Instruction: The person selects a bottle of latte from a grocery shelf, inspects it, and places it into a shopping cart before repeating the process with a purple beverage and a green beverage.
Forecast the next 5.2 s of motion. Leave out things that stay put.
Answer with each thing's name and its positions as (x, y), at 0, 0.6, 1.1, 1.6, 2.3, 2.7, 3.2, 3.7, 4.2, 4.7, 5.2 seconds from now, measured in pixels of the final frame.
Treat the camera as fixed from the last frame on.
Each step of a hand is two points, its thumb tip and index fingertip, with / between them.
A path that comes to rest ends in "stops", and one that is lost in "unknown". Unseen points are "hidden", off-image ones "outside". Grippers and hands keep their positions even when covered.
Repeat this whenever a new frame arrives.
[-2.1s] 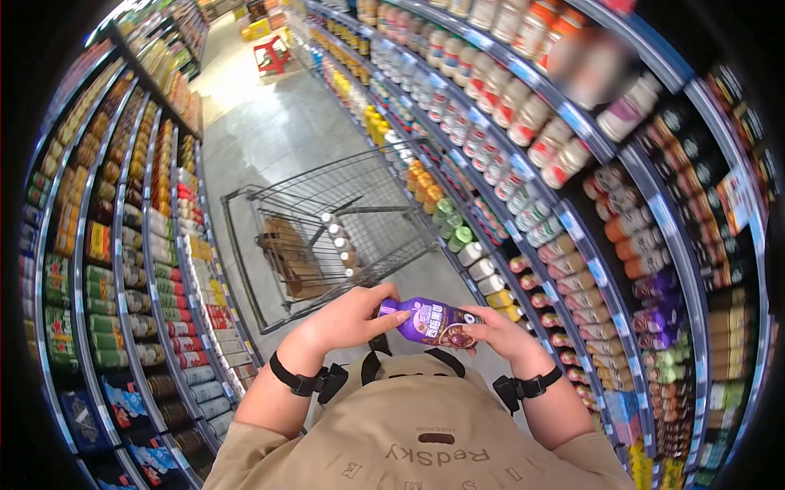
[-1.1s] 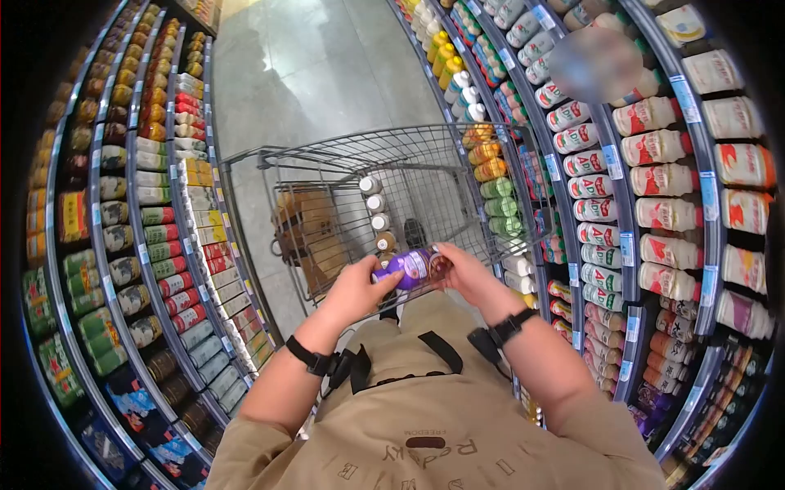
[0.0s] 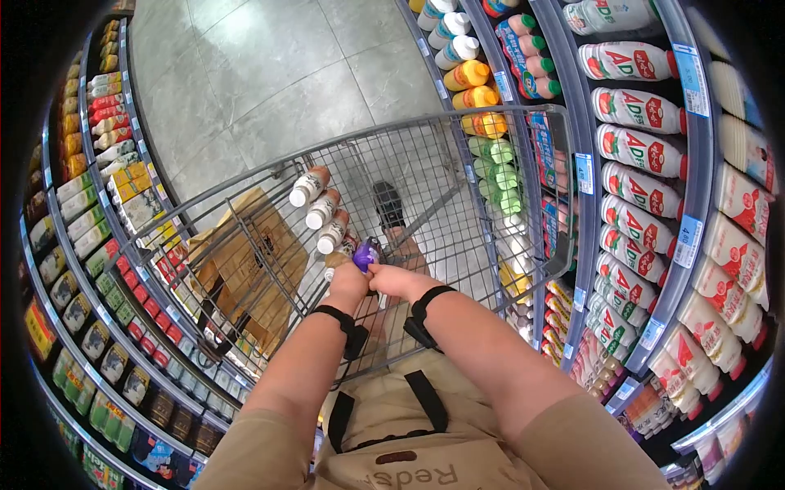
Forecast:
purple drink bottle: (608, 447) (608, 447) (608, 447) (608, 447) (608, 447) (608, 447) (608, 447) (604, 455) (600, 462) (570, 479) (534, 487)
left hand: (371, 273)/(353, 270) (329, 302)/(323, 297) (284, 390)/(278, 379) (351, 434)/(344, 421) (517, 449)/(519, 439) (550, 444)/(555, 436) (597, 465)/(603, 461) (607, 456)/(613, 451) (596, 471)/(607, 470) (577, 489)/(586, 486) outside
right hand: (367, 286)/(366, 279) (396, 263)/(394, 251) (498, 382)/(492, 357) (515, 433)/(515, 423) (527, 456)/(529, 450) (527, 459)/(529, 454) (543, 456)/(548, 451) (577, 461)/(585, 455) (590, 472)/(607, 462) (556, 489)/(566, 474) outside/(530, 483)

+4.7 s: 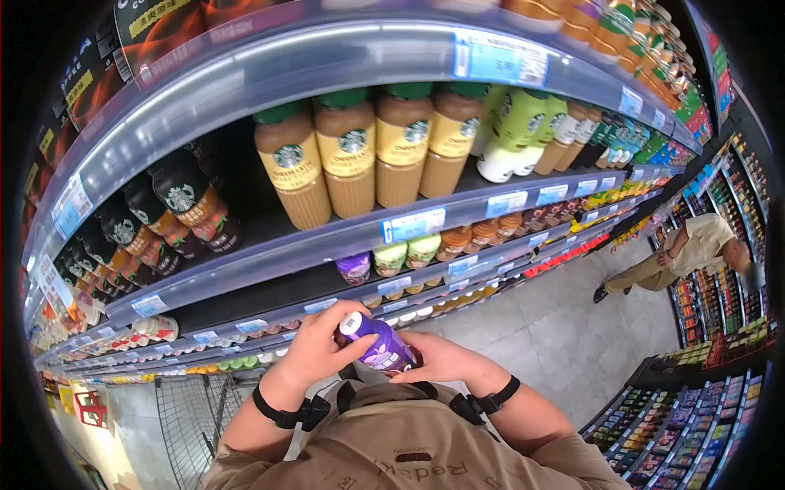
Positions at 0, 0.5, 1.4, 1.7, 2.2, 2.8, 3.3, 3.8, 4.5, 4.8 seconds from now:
purple drink bottle: (381, 345) (407, 412) outside outside outside (228, 465) (226, 462) (239, 460) stops
left hand: (372, 340)/(364, 315) (388, 416)/(378, 402) outside outside outside (214, 468)/(215, 472) (213, 464)/(215, 469) (235, 464)/(237, 470) (215, 487)/(222, 489) outside
right hand: (394, 381)/(386, 348) (437, 417)/(413, 414) outside outside outside (219, 464)/(226, 461) (218, 459)/(224, 456) (229, 464)/(234, 461) (212, 454)/(216, 451) (198, 460)/(201, 456)

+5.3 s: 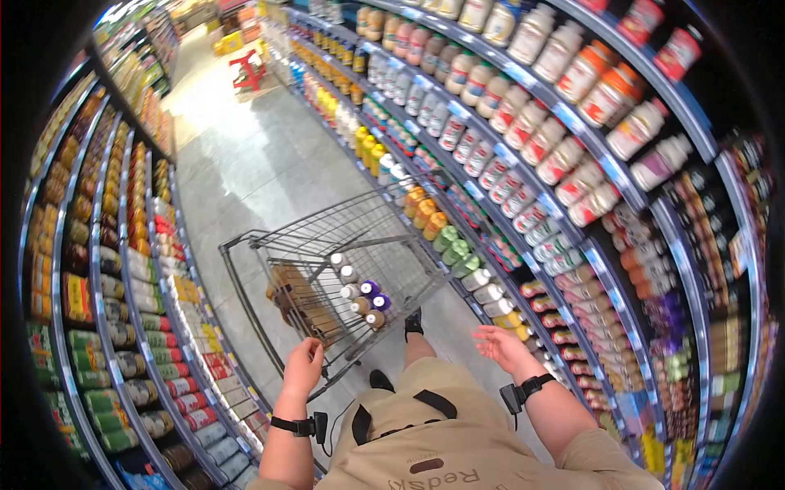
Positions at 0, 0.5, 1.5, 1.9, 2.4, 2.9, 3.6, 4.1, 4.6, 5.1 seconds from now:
purple drink bottle: (669, 343) (669, 343) (669, 343) (669, 343) (664, 353) (668, 349) (652, 389) (623, 433) (588, 433) (495, 415)
left hand: (322, 348)/(320, 345) (370, 359)/(368, 354) (596, 401)/(595, 396) (655, 368)/(652, 362) (679, 353)/(681, 346) (679, 354)/(681, 347) (672, 374)/(662, 376) (647, 428)/(638, 425) (605, 426)/(588, 430) (486, 424)/(476, 419)
right hand: (489, 334)/(479, 328) (539, 385)/(533, 379) (601, 460)/(600, 453) (612, 447)/(611, 439) (647, 398)/(644, 392) (656, 375)/(652, 368) (668, 401)/(660, 392) (642, 429)/(630, 432) (617, 442)/(601, 440) (531, 419)/(508, 420)

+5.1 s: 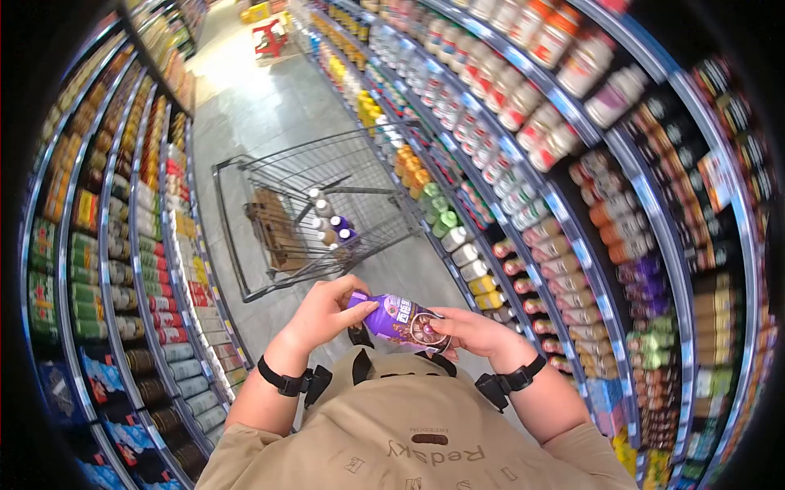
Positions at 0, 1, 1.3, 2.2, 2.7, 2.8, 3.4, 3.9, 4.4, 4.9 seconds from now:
purple drink bottle: (402, 321) (324, 220) (335, 203) (340, 210) stops
left hand: (373, 308)/(367, 303) (309, 203)/(305, 194) (331, 187)/(325, 181) (340, 210)/(338, 201) (324, 209)/(319, 203) (317, 209)/(312, 205) (279, 245)/(276, 241) (282, 278)/(281, 268) (381, 288)/(386, 276) (521, 357)/(528, 350)
right hand: (430, 321)/(411, 325) (340, 201)/(334, 210) (343, 192)/(340, 198) (345, 208)/(346, 214) (363, 192)/(361, 194) (367, 187)/(363, 188) (403, 215)/(396, 211) (624, 300)/(627, 296) unknown

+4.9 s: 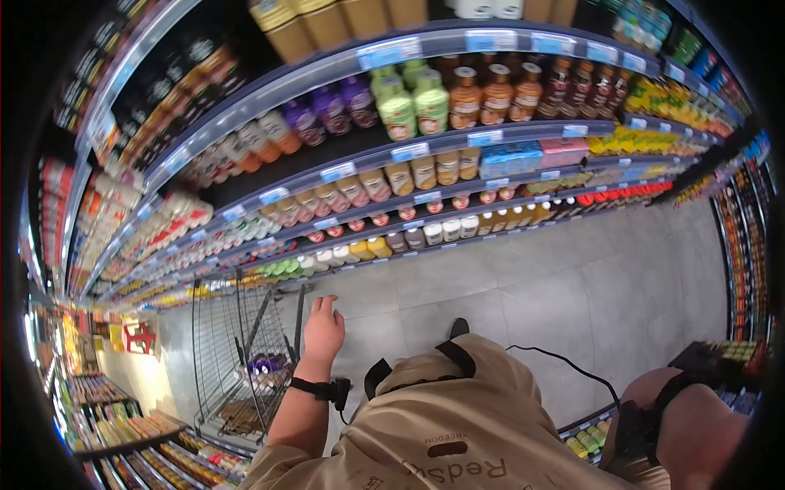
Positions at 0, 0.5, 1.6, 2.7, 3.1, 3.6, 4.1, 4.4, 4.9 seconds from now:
light green latte bottle: (396, 108) (396, 108) (396, 108) (401, 136) (384, 158) (414, 233) (453, 333) (394, 369) (254, 443)
left hand: (337, 313)/(335, 300) (374, 290)/(374, 276) (360, 279)/(357, 264) (387, 142)/(391, 116) (371, 149)/(372, 115) (370, 218)/(364, 202) (412, 357)/(396, 350) (345, 408)/(335, 396) (242, 471)/(245, 464)

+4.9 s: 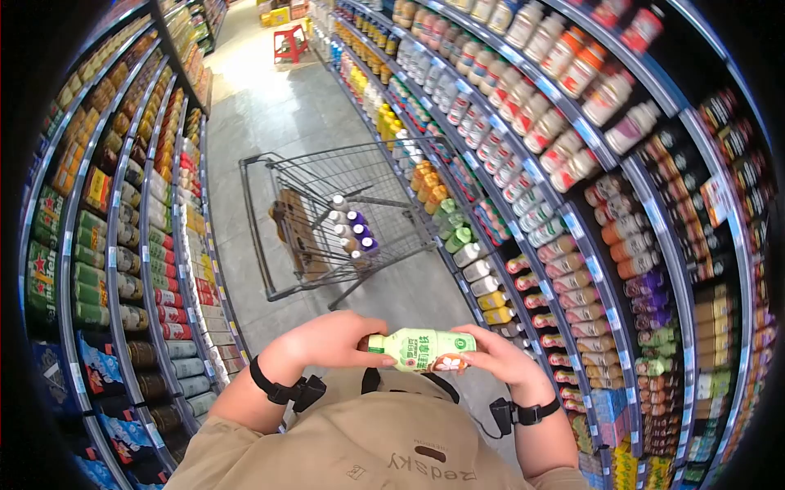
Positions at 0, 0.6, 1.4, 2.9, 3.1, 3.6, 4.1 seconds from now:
light green latte bottle: (421, 349) (335, 231) (352, 188) (352, 204) stops
left hand: (392, 364)/(380, 347) (316, 245)/(305, 249) (354, 189)/(342, 193) (313, 207)/(310, 207) (294, 237)/(293, 234) (284, 292)/(282, 283) (344, 309)/(334, 296)
right hand: (461, 355)/(448, 335) (369, 226)/(361, 232) (359, 186)/(359, 196) (381, 188)/(376, 192) (409, 209)/(403, 207) (471, 306)/(465, 299) (510, 362)/(505, 353)

